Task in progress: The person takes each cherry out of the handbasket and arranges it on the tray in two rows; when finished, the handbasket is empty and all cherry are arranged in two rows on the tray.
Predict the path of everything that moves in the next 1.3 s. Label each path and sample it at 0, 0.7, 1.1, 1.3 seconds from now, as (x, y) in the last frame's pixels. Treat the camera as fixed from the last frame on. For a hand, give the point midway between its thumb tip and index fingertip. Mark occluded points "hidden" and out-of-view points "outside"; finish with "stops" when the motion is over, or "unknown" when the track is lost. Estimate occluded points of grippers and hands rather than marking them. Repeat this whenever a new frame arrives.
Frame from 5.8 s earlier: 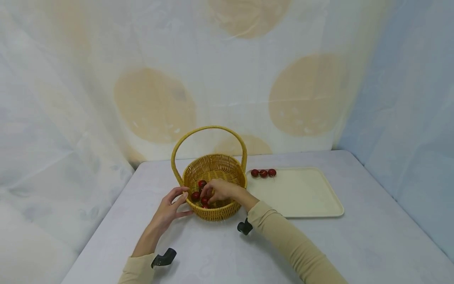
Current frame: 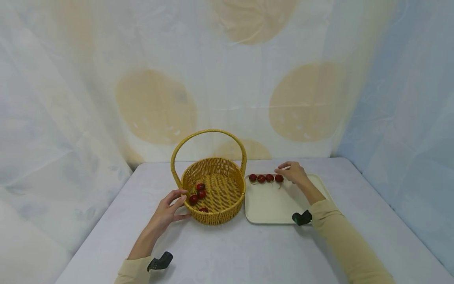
right hand: (278, 170) (256, 169) (237, 176) (228, 178)

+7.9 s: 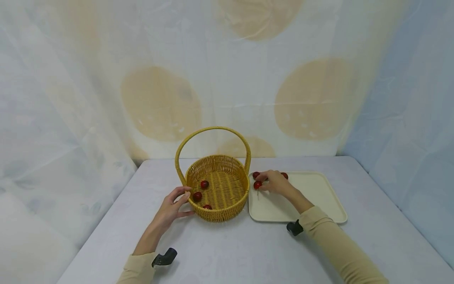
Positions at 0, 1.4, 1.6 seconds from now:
right hand: (258, 185) (247, 173) (241, 175)

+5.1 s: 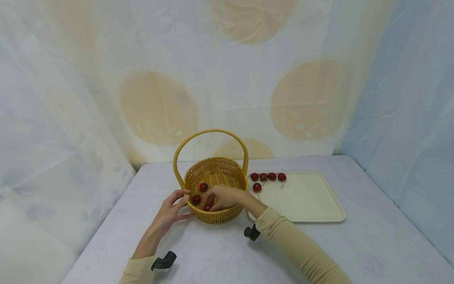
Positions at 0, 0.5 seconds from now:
red cherry: (208, 207) (215, 200)
right hand: (208, 209) (216, 201)

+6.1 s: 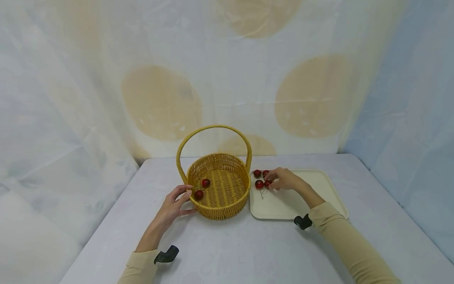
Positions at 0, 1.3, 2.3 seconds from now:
right hand: (268, 183) (268, 181) (236, 175)

